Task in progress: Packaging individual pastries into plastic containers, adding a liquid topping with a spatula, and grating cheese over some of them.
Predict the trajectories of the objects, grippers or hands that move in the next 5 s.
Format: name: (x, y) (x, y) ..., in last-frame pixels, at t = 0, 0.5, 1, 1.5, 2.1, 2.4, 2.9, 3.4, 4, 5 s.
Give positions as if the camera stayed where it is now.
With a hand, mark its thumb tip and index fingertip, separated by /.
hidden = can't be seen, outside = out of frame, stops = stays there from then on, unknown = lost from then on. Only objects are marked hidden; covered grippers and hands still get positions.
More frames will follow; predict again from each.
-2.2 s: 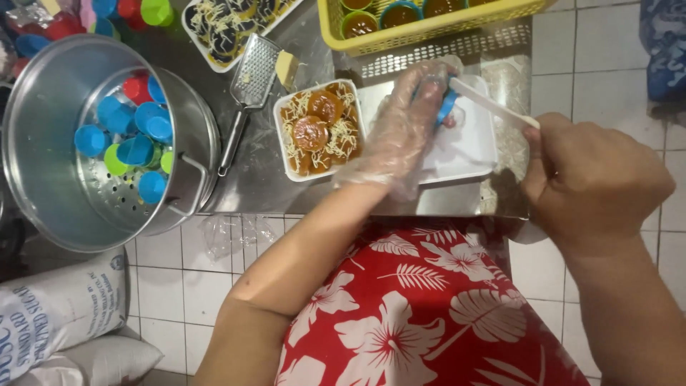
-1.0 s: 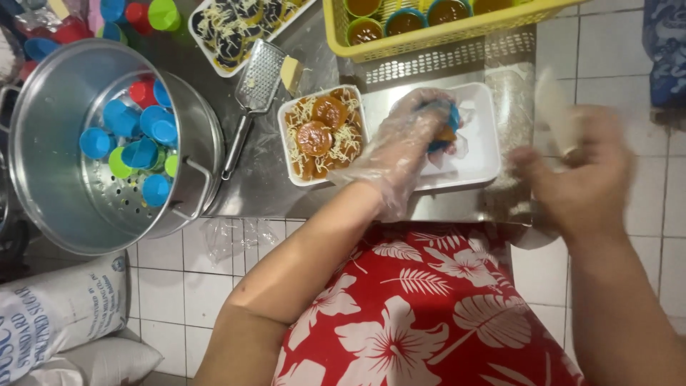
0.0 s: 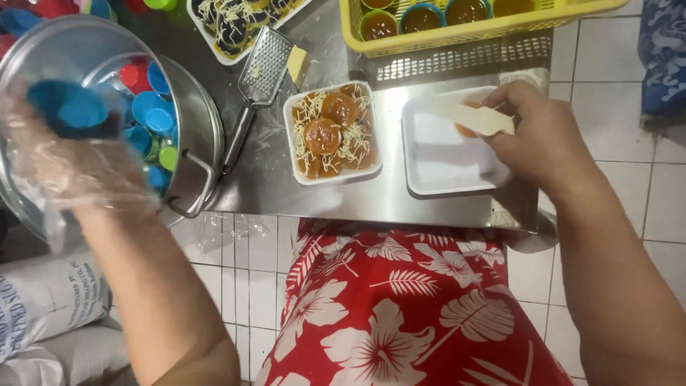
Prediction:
white plastic spatula: (472, 116) (468, 101) (461, 139) outside (420, 36) (398, 99) (420, 121) (430, 137) (447, 156) (400, 173)
blue plastic mold cup: (56, 105) (99, 123) hidden hidden hidden hidden hidden hidden hidden hidden
green plastic mold cup: (514, 6) (514, 6) (514, 6) (511, 6) (412, 84) (361, 124) (369, 127) (388, 147) (398, 147) (397, 150)
round brown pastry: (514, 6) (514, 6) (514, 6) (510, 7) (410, 83) (356, 124) (360, 131) hidden hidden hidden
left hand: (93, 85)/(33, 86) (103, 136)/(92, 121) (86, 134)/(87, 117) (3, 81)/outside (341, 115)/(380, 101) (331, 98)/(351, 85) (345, 121)/(362, 89) (380, 131)/(400, 133) (402, 135)/(412, 131) (406, 190)/(412, 143)
right hand: (489, 137)/(484, 106) (499, 124)/(488, 95) (512, 138)/(485, 113) (516, 9)/outside (426, 92)/(445, 29) (440, 114)/(451, 99) (467, 140)/(480, 167) (489, 152)/(491, 159) (466, 185)/(514, 176) (410, 191)/(407, 159)

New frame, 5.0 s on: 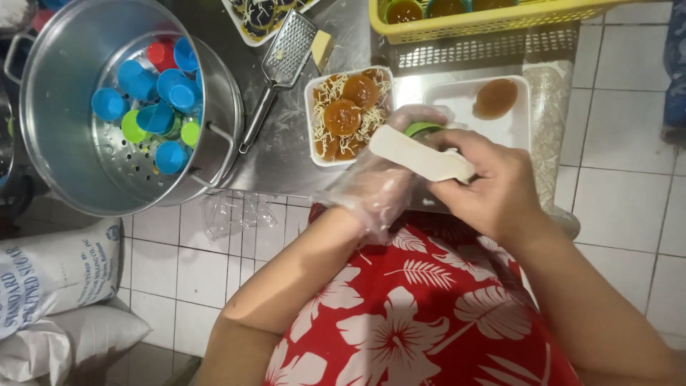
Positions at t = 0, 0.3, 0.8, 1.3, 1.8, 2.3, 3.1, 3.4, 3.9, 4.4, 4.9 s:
white plastic spatula: (422, 157) (415, 176) (454, 91) (490, 4) outside outside (437, 109) (447, 114) (461, 125) (471, 130) (473, 141)
green plastic mold cup: (422, 131) (409, 135) (147, 103) (129, 105) (166, 79) stops
round brown pastry: hidden (406, 157) (454, 112) (461, 98) stops
blue plastic mold cup: (494, 2) (494, 2) (494, 2) (494, 2) outside (460, 35) (399, 111) (416, 115) (426, 125) (438, 133) (435, 140)
round brown pastry: (494, 3) (494, 3) (494, 3) hidden hidden hidden hidden hidden (420, 127) (433, 133) (431, 141)
left hand: (430, 169)/(438, 124) (398, 132)/(412, 113) (102, 97)/(132, 73) (68, 87)/(103, 90) (97, 68)/(117, 67) (354, 84)/(398, 76) (381, 95)/(398, 76) (402, 101)/(424, 97) (429, 122)/(441, 99) (434, 101)/(456, 116) (417, 101)/(440, 117)
right hand: (431, 175)/(430, 143) (417, 177)/(421, 158) (470, 117)/(484, 98) (513, 46)/(529, 34) (490, 20)/(522, 15) (454, 20)/outside (496, 154)/(479, 121) (517, 154)/(491, 116) (496, 128)/(502, 136) (531, 140)/(525, 149) (510, 140)/(509, 137)

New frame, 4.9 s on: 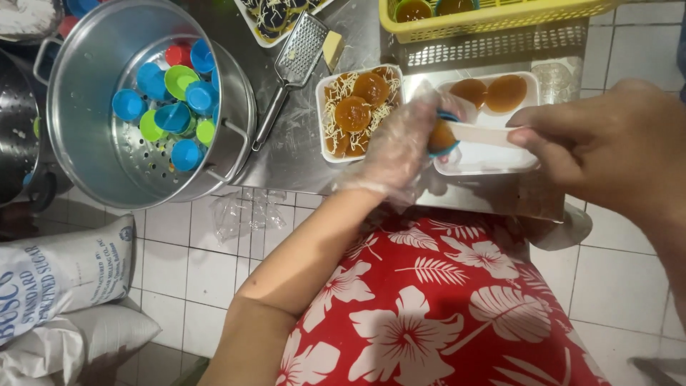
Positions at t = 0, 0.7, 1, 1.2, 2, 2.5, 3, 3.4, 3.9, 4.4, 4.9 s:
white plastic spatula: (482, 135) (476, 140) (454, 158) (432, 158) (529, 93) (534, 66) outside outside (474, 119) (472, 125) (478, 144)
blue plastic mold cup: (444, 134) (439, 125) (453, 124) (435, 123) (237, 91) (126, 106) (163, 93) stops
round brown pastry: (439, 135) (432, 141) (460, 139) (471, 134) (513, 113) stops
blue plastic mold cup: (457, 5) (457, 5) (457, 5) (457, 5) (457, 5) (457, 5) (456, 1) (443, 45) (421, 119) (442, 127) (446, 133)
round brown pastry: (457, 6) (457, 6) (457, 6) (457, 6) (457, 6) (457, 6) (443, 46) (433, 77) (420, 116) (431, 125) (440, 133)
left hand: (426, 95)/(449, 110) (441, 124)/(446, 106) (456, 133)/(461, 103) (443, 141)/(450, 112) (221, 62)/(228, 58) (71, 116)/(36, 90) (51, 94)/(64, 67) (344, 70)/(393, 55) (398, 97)/(426, 87) (427, 102)/(448, 100) (460, 140)/(457, 99)
right hand: (519, 134)/(518, 132) (523, 143)/(524, 136) (458, 174)/(464, 131) (442, 168)/(444, 137) (528, 127)/(525, 117) (528, 84)/(541, 64) (459, 21)/(478, 4) (432, 49)/(457, 11) (517, 149)/(525, 163) (530, 156)/(517, 155) (533, 169)/(530, 162)

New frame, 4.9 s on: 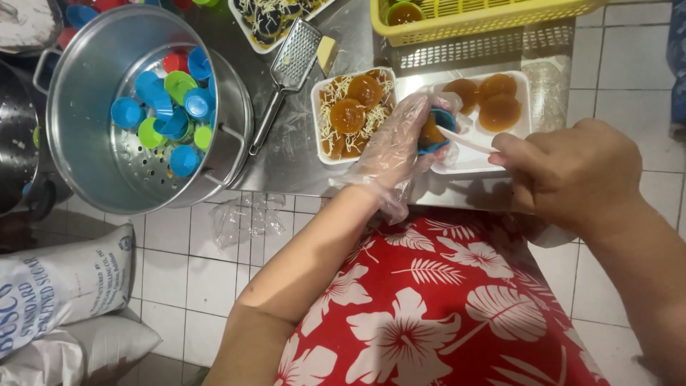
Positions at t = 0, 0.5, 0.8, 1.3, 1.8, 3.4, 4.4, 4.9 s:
white plastic spatula: (469, 143) (490, 137) (437, 147) (423, 194) (499, 70) outside outside (402, 16)
blue plastic mold cup: (437, 131) (432, 125) (434, 124) (397, 140) (474, 190) hidden (172, 150) (172, 150)
round brown pastry: (432, 132) (434, 131) (424, 146) (406, 173) (448, 117) (451, 112) stops
green plastic mold cup: hidden hidden hidden hidden hidden hidden outside (341, 56)
round brown pastry: hidden hidden hidden hidden hidden hidden outside (341, 54)
left hand: (452, 138)/(446, 97) (436, 118)/(439, 103) (449, 146)/(448, 116) (389, 129)/(395, 116) (455, 124)/(452, 109) (517, 273)/(512, 265) (234, 58)/(258, 41) (309, 35)/(332, 29)
right hand: (524, 165)/(520, 158) (506, 156)/(517, 153) (435, 173)/(439, 136) (418, 183)/(424, 167) (453, 125)/(458, 112) (599, 14)/(602, 22) outside (437, 40)/(446, 51)

